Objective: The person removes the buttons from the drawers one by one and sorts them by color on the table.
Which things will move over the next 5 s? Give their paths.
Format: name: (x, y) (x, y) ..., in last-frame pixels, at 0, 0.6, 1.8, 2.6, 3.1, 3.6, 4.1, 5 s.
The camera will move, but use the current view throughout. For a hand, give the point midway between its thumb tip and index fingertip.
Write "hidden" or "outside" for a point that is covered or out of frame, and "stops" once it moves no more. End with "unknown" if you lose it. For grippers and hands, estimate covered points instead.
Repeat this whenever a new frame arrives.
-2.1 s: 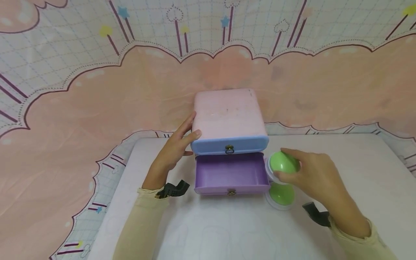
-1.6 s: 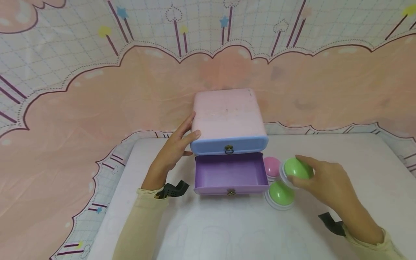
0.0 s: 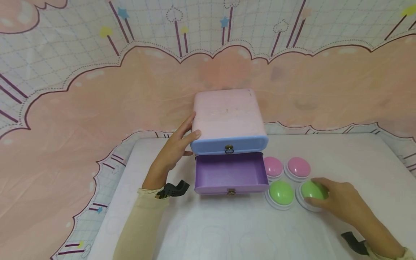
purple drawer with wide front: (231, 177) (231, 177) (231, 177) (231, 177) (231, 176) (229, 173) (229, 168) (229, 168)
right hand: (304, 190) (303, 190) (277, 184) (259, 188) (258, 186) (255, 177) (254, 168) (229, 183)

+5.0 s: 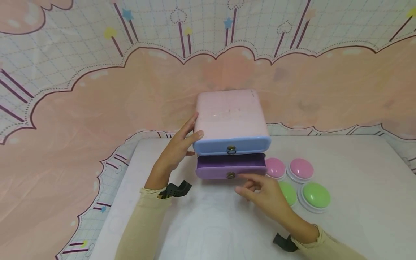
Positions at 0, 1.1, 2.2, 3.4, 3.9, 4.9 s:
right hand: (231, 184) (224, 181) (225, 168) (230, 175) (230, 177) (228, 180)

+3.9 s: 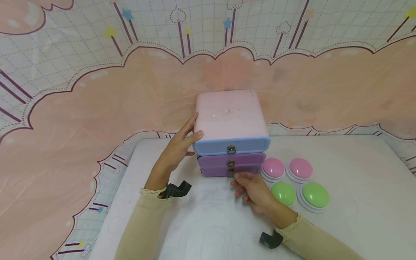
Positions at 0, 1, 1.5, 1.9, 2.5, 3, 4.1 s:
right hand: (230, 177) (228, 180) (227, 184) (227, 185) (224, 179) stops

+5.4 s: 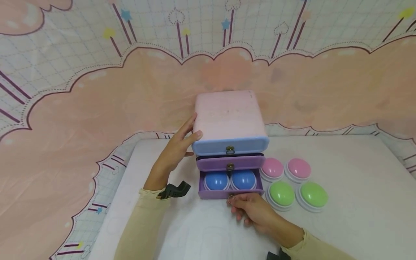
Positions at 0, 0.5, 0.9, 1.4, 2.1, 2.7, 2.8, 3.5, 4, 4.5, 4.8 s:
right hand: (223, 203) (225, 211) (228, 216) (240, 202) (235, 179) stops

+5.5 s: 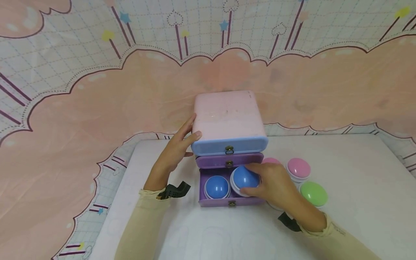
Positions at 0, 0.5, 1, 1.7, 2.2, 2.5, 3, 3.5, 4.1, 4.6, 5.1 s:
blue dome button: (245, 181) (253, 183) (268, 192) (285, 209) (292, 221) (296, 225) (296, 226) (296, 227) (296, 227) (293, 234) (293, 234)
right hand: (238, 179) (247, 180) (261, 189) (276, 208) (283, 220) (286, 224) (286, 226) (287, 228) (286, 227) (273, 206) (235, 190)

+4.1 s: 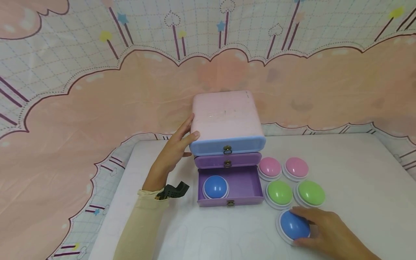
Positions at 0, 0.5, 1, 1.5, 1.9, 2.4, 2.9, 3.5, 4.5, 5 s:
blue dome button: (215, 188) (215, 188) (215, 188) (215, 188) (215, 187) (215, 187) (215, 186) (224, 185) (240, 182) (249, 179)
right hand: (285, 226) (271, 206) (234, 190) (211, 185) (206, 183) (205, 188) (207, 186) (215, 184) (231, 180) (242, 178)

